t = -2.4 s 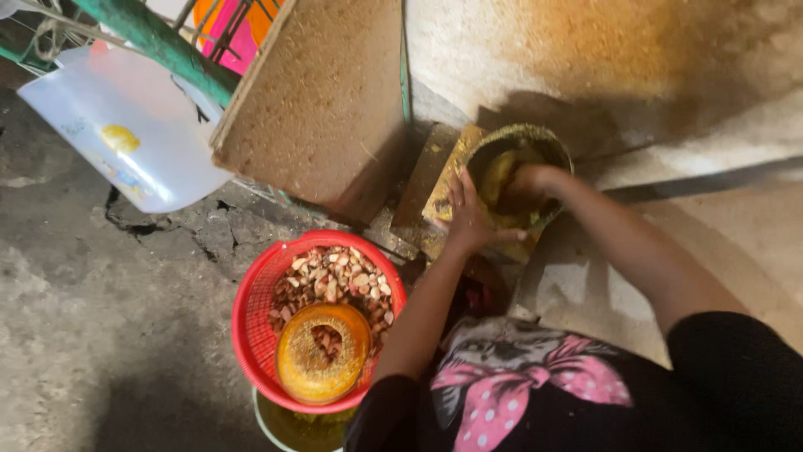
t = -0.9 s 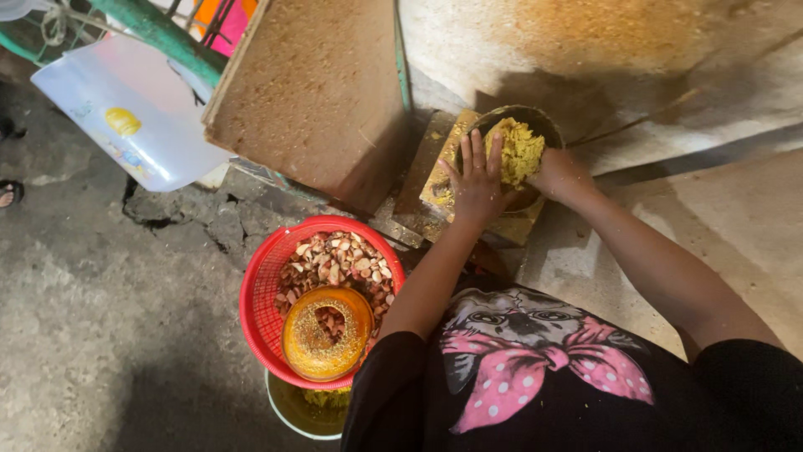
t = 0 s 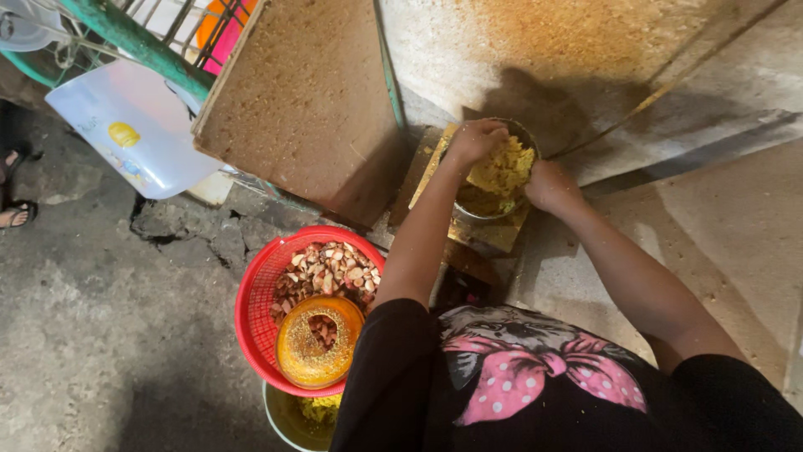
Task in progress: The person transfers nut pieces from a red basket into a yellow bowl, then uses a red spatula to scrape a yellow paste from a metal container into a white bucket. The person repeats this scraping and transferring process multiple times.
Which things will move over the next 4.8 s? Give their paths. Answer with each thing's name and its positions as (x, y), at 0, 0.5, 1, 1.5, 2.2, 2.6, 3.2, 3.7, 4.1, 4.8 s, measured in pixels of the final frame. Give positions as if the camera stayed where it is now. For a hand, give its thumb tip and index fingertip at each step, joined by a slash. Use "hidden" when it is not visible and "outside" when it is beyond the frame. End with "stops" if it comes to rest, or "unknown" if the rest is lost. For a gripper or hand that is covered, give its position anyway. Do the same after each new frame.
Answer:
red plastic spatula: (509, 172) (511, 172) (465, 199) (319, 320) (278, 332) (505, 189) (512, 196) (508, 190) (504, 185) hidden
left hand: (503, 133)/(501, 127) (458, 135)/(467, 142) (429, 228)/(449, 230) (325, 343)/(342, 318) (284, 378)/(291, 358) (395, 256)/(398, 240) (506, 235)/(447, 172) (511, 234)/(459, 161) (511, 235)/(460, 162) (515, 228)/(462, 156)
right hand: (528, 185)/(534, 179) (518, 190)/(524, 175) (474, 217)/(478, 199) (335, 325)/(332, 307) (307, 341)/(290, 330) (510, 214)/(507, 203) (523, 193)/(523, 187) (482, 207)/(483, 197) (505, 184)/(503, 175) (519, 212)/(503, 204)

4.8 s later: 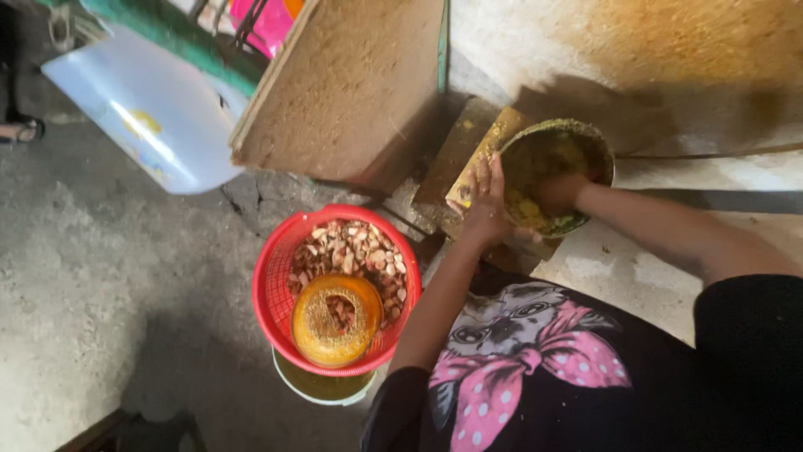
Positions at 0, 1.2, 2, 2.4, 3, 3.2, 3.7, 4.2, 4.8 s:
red plastic spatula: hidden (560, 171) (417, 259) (278, 377) (335, 324) (435, 282) (640, 192) (571, 154) (574, 141)
left hand: (540, 244)/(491, 157) (548, 237)/(485, 159) (332, 296)/(356, 260) (250, 434)/(278, 403) (267, 375)/(297, 341) (306, 323)/(330, 294) (463, 210)/(457, 201) (571, 210)/(563, 181) (560, 205)/(564, 184)
right hand: (543, 215)/(528, 203) (576, 188)/(566, 176) (435, 265)/(430, 253) (306, 376)/(284, 352) (359, 342)/(344, 323) (443, 303)/(436, 278) (647, 196)/(637, 199) (571, 144)/(572, 144) (575, 134)/(571, 130)

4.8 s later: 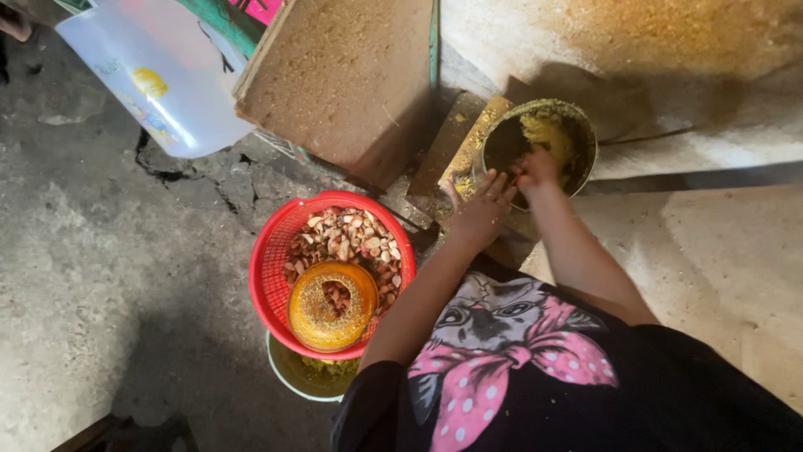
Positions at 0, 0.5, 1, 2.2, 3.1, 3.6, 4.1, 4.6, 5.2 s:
red plastic spatula: (537, 146) (544, 159) (526, 192) (321, 322) (569, 210) (582, 186) hidden hidden (585, 189)
left hand: (507, 209)/(514, 188) (499, 223)/(503, 196) (411, 261)/(401, 238) (268, 379)/(285, 357) (509, 258)/(462, 189) (534, 262)/(491, 175) (530, 267)/(496, 175) (532, 263)/(488, 176) (530, 256)/(483, 181)
right hand: (538, 138)/(534, 134) (541, 164)/(539, 169) (519, 198)/(528, 212) (338, 339)/(326, 312) (593, 223)/(588, 203) (551, 215)/(555, 203) (543, 227)/(543, 220) (535, 230)/(541, 230) (549, 228)/(550, 214)

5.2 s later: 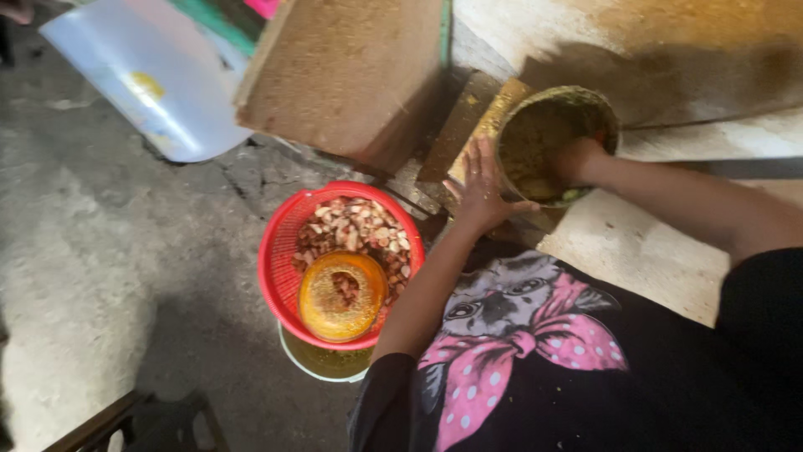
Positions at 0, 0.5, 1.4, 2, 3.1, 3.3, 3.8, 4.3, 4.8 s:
red plastic spatula: (590, 138) (532, 140) (550, 126) hidden (528, 194) (417, 252) (276, 344) (429, 258) (561, 186)
left hand: (535, 209)/(480, 134) (526, 203)/(480, 134) (527, 208)/(481, 135) (524, 203)/(480, 128) (444, 193)/(448, 183) (352, 252)/(372, 237) (274, 401)/(278, 384) (330, 292)/(334, 277) (507, 238)/(472, 181)
right hand: (554, 183)/(554, 169) (542, 160)/(538, 156) (550, 142)/(551, 141) (507, 149)/(506, 144) (535, 213)/(528, 192) (432, 266)/(428, 248) (298, 348)/(269, 330) (442, 287)/(435, 243) (582, 188)/(573, 179)

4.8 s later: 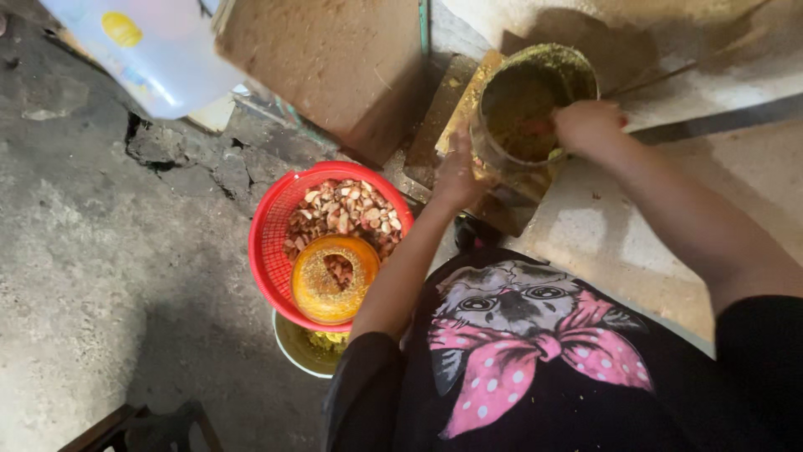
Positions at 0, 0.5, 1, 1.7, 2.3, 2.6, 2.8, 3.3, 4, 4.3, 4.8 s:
red plastic spatula: (546, 126) hidden hidden hidden (521, 120) (553, 101) (576, 83) (430, 191) (342, 284) (440, 212) (597, 58)
left hand: (495, 177)/(454, 119) (512, 160)/(470, 101) (511, 156)/(465, 100) (513, 155)/(468, 98) (519, 151)/(462, 109) (461, 175)/(419, 159) (433, 198)/(403, 189) (349, 260)/(374, 229) (290, 350)/(293, 346) (352, 222)/(325, 225) (542, 153)/(494, 98)
right hand: (566, 124)/(557, 118) (522, 142)/(517, 141) (492, 138)/(493, 140) (500, 127)/(496, 124) (531, 129)/(522, 125) (565, 114)/(559, 116) (588, 100)/(581, 90) (453, 199)/(449, 189) (365, 292)/(345, 268) (458, 225)/(441, 203) (622, 75)/(607, 62)

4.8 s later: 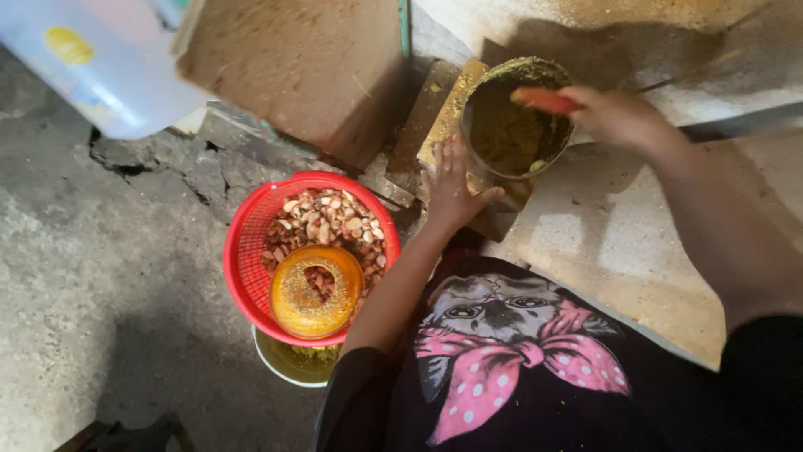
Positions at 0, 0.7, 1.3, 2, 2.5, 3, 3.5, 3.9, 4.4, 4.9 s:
red plastic spatula: (552, 102) (542, 121) (519, 116) (488, 111) (527, 126) (351, 280) (293, 325) (450, 182) (542, 105) (555, 111)
left hand: (499, 190)/(453, 135) (509, 188)/(451, 117) (513, 186)/(454, 114) (507, 177)/(444, 120) (433, 191)/(411, 170) (279, 323)/(284, 308) (255, 370)/(266, 357) (293, 236)/(297, 221) (520, 177)/(480, 117) (522, 178)/(481, 108)
right hand: (574, 120)/(562, 105) (507, 127)/(516, 132) (490, 155)/(495, 166) (493, 107)/(488, 124) (535, 124)/(526, 144) (374, 292)/(364, 285) (317, 330)/(290, 308) (463, 218)/(467, 175) (562, 120)/(552, 110) (531, 126)/(542, 119)

